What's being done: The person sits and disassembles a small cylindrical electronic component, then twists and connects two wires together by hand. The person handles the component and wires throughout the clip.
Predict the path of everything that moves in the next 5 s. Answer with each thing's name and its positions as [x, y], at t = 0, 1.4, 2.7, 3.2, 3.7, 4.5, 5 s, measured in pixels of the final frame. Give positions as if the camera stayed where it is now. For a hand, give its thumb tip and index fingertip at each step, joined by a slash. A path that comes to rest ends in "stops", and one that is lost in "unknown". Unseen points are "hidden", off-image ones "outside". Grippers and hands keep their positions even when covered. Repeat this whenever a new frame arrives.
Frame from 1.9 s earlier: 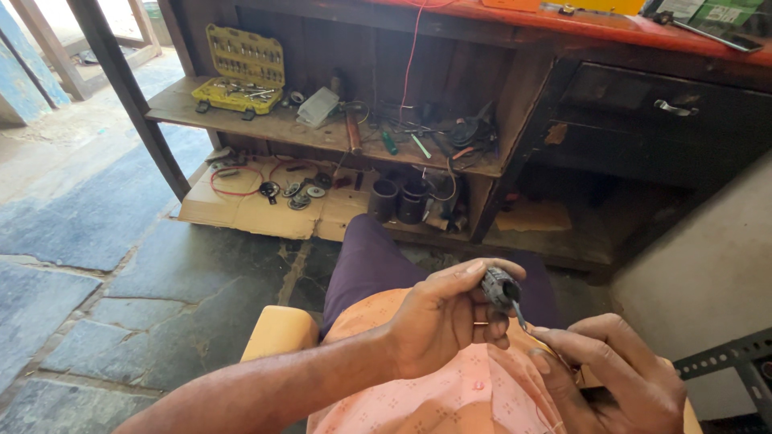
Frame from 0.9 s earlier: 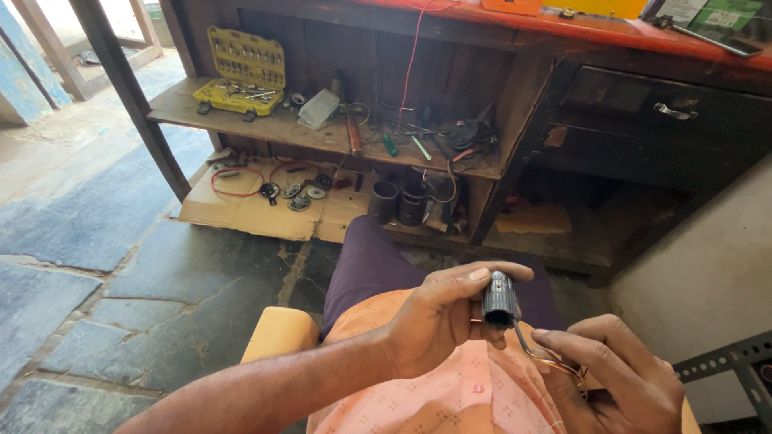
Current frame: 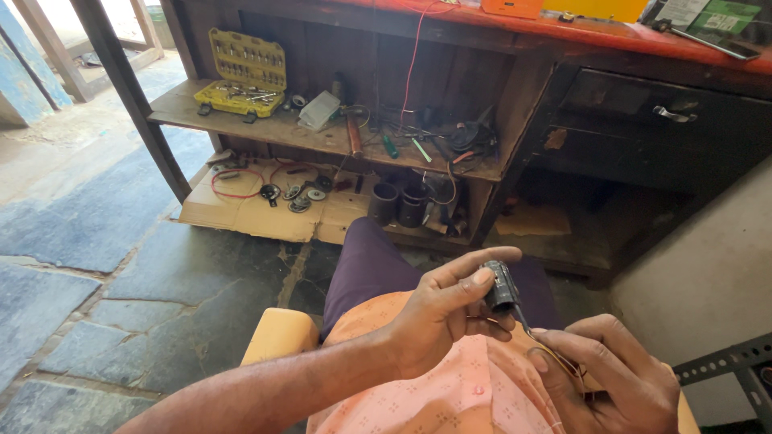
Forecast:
black cylindrical socket with wires: [501, 287] [492, 271] [471, 284] [465, 245] [450, 321] [461, 323] [451, 336]
small dark round cap: hidden [579, 346] hidden hidden hidden [507, 299] [472, 329]
left hand: [485, 270]/[515, 253] [482, 267]/[494, 275] [467, 297]/[472, 282] [422, 235]/[426, 233] [464, 305]/[467, 296] [477, 328]/[486, 301] [469, 335]/[481, 311]
right hand: [533, 351]/[543, 329] [521, 350]/[522, 321] [543, 281]/[542, 276] [541, 272]/[544, 270] [514, 292]/[518, 286] [557, 263]/[484, 272] [544, 283]/[469, 277]

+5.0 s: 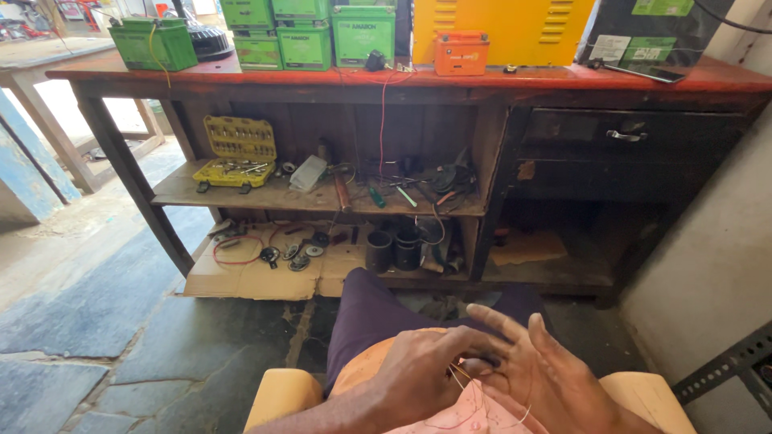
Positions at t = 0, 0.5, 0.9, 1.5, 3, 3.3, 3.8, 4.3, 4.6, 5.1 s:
black cylindrical socket with wires: [458, 376] [452, 374] [465, 395] [478, 345] [472, 379] [452, 399] [520, 386] [462, 402] [463, 378] [455, 360]
small dark round cap: [478, 366] [480, 341] [482, 348] [469, 327] hidden hidden hidden hidden hidden hidden
left hand: [476, 373]/[483, 346] [468, 351]/[468, 345] [470, 376]/[468, 357] [455, 343]/[459, 338] [497, 399]/[507, 364] [483, 346]/[487, 340] [515, 400]/[523, 385] [497, 367]/[508, 386] [461, 307]/[473, 328] [448, 296]/[462, 313]
right hand: [538, 308]/[467, 313] [508, 339]/[466, 343] [464, 399]/[451, 385] [503, 350]/[501, 350] [548, 335]/[525, 313] [547, 339]/[527, 317] [547, 340]/[524, 322] [554, 300]/[531, 285] [554, 285]/[530, 280] [583, 277]/[566, 271]

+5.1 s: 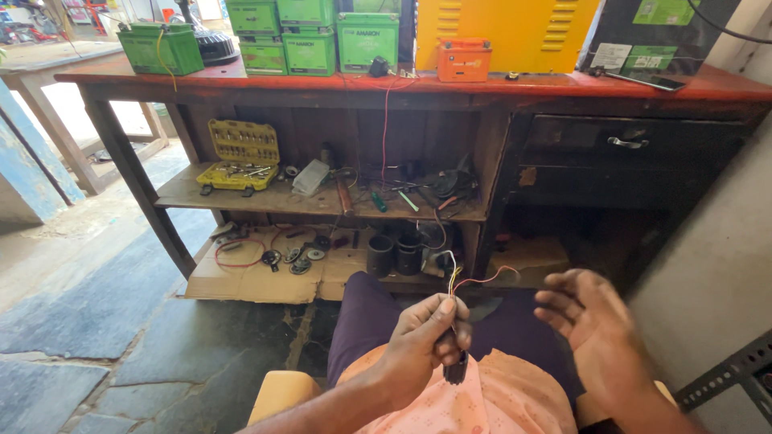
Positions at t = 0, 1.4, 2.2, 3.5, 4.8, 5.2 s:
black cylindrical socket with wires: [455, 365] [474, 330] [498, 347] [502, 369] [494, 293] [505, 290]
left hand: [448, 301]/[462, 318] [438, 290]/[455, 298] [426, 280]/[435, 277] [451, 279]/[462, 274] [477, 202]/[485, 191] [488, 210]/[496, 198]
right hand: [584, 283]/[567, 277] [496, 337]/[486, 341] [502, 346]/[511, 338] [497, 354]/[513, 356] [493, 257]/[509, 258] [505, 256]/[487, 258]

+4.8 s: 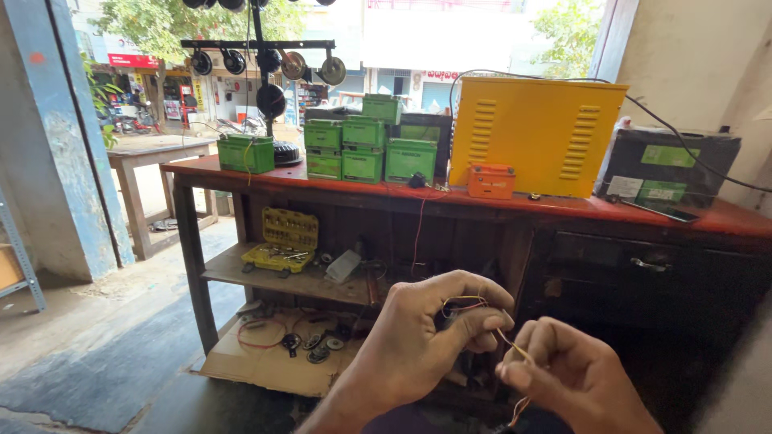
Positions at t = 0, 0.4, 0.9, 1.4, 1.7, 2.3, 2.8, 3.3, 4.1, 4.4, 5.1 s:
black cylindrical socket with wires: [516, 407] [527, 405] outside [549, 422] outside [556, 415] [563, 414] outside [485, 433] [523, 422] outside
small dark round cap: [451, 311] [454, 323] [451, 322] [450, 325] [451, 329] [453, 329] [451, 330] [449, 331] [440, 325] [429, 322] [428, 321]
left hand: [498, 310]/[506, 299] [508, 318]/[516, 307] [508, 321]/[512, 308] [516, 331]/[516, 318] [518, 335]/[518, 324] [515, 334]/[519, 323] [455, 267]/[479, 291] [531, 333]/[526, 291] [508, 308]/[519, 299] [506, 313]/[506, 306] [501, 313]/[506, 299]
right hand: [516, 368]/[533, 372] [529, 369]/[510, 368] [524, 372]/[551, 371] [536, 363]/[523, 362] [527, 376]/[534, 372] [539, 359]/[566, 359] [567, 344]/[579, 337] [552, 359]/[544, 344] [536, 378]/[560, 370] [527, 379]/[530, 367] [525, 378]/[547, 370]

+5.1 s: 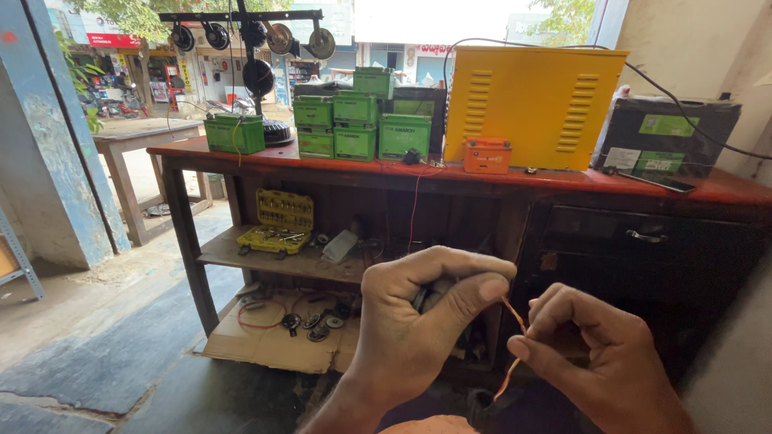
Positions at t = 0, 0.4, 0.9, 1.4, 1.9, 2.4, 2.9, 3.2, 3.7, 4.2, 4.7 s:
black cylindrical socket with wires: [481, 404] [519, 393] [527, 397] [456, 415] [551, 296] [533, 422] [539, 392] [485, 394] [529, 393] [523, 393] outside
left hand: [498, 286]/[502, 272] [497, 287]/[486, 285] [500, 288]/[486, 286] [442, 256]/[460, 244] [470, 250]/[483, 234] [521, 324]/[525, 266] [512, 283]/[511, 277] [516, 303]/[514, 299] [503, 294]/[511, 287] [520, 321]/[491, 320] [512, 302]/[517, 300]
right hand: [521, 350]/[543, 341] [513, 359]/[529, 347] [517, 360]/[526, 336] [536, 341]/[529, 319] [583, 321]/[562, 292] [589, 319]/[567, 290] [548, 340]/[543, 322] [541, 348]/[546, 333] [536, 343]/[531, 328] [532, 344]/[528, 335] [525, 386]/[535, 372]

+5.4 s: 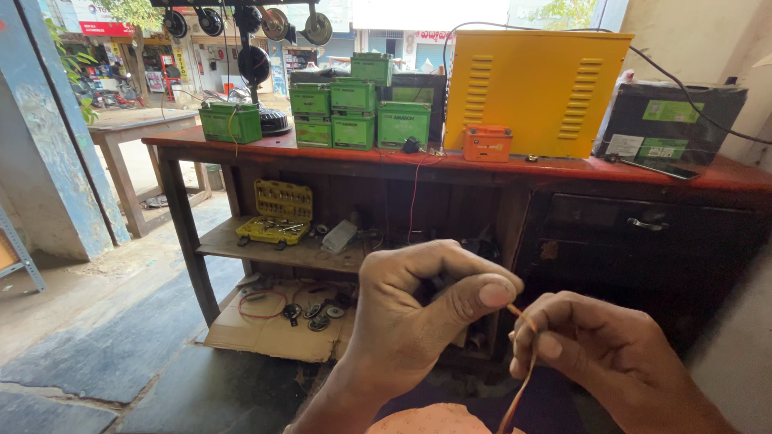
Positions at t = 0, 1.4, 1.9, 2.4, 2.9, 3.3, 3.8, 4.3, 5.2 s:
black cylindrical socket with wires: [522, 386] [534, 386] [489, 423] [584, 342] [594, 343] [593, 349] [540, 399] [577, 277] [452, 419]
left hand: [501, 286]/[504, 289] [549, 309]/[534, 258] [567, 403]/[539, 294] [592, 429]/[545, 360] [565, 429]/[532, 404] outside/[518, 410] [591, 345]/[575, 361] [555, 299]/[560, 327] [553, 311]/[557, 340]
right hand: [540, 343]/[527, 340] [544, 342]/[537, 326] [566, 325]/[556, 318] [625, 295]/[611, 287] [697, 266]/[675, 268] [685, 270]/[661, 278] [638, 282]/[618, 278] [669, 274]/[645, 247] [593, 328]/[595, 310]

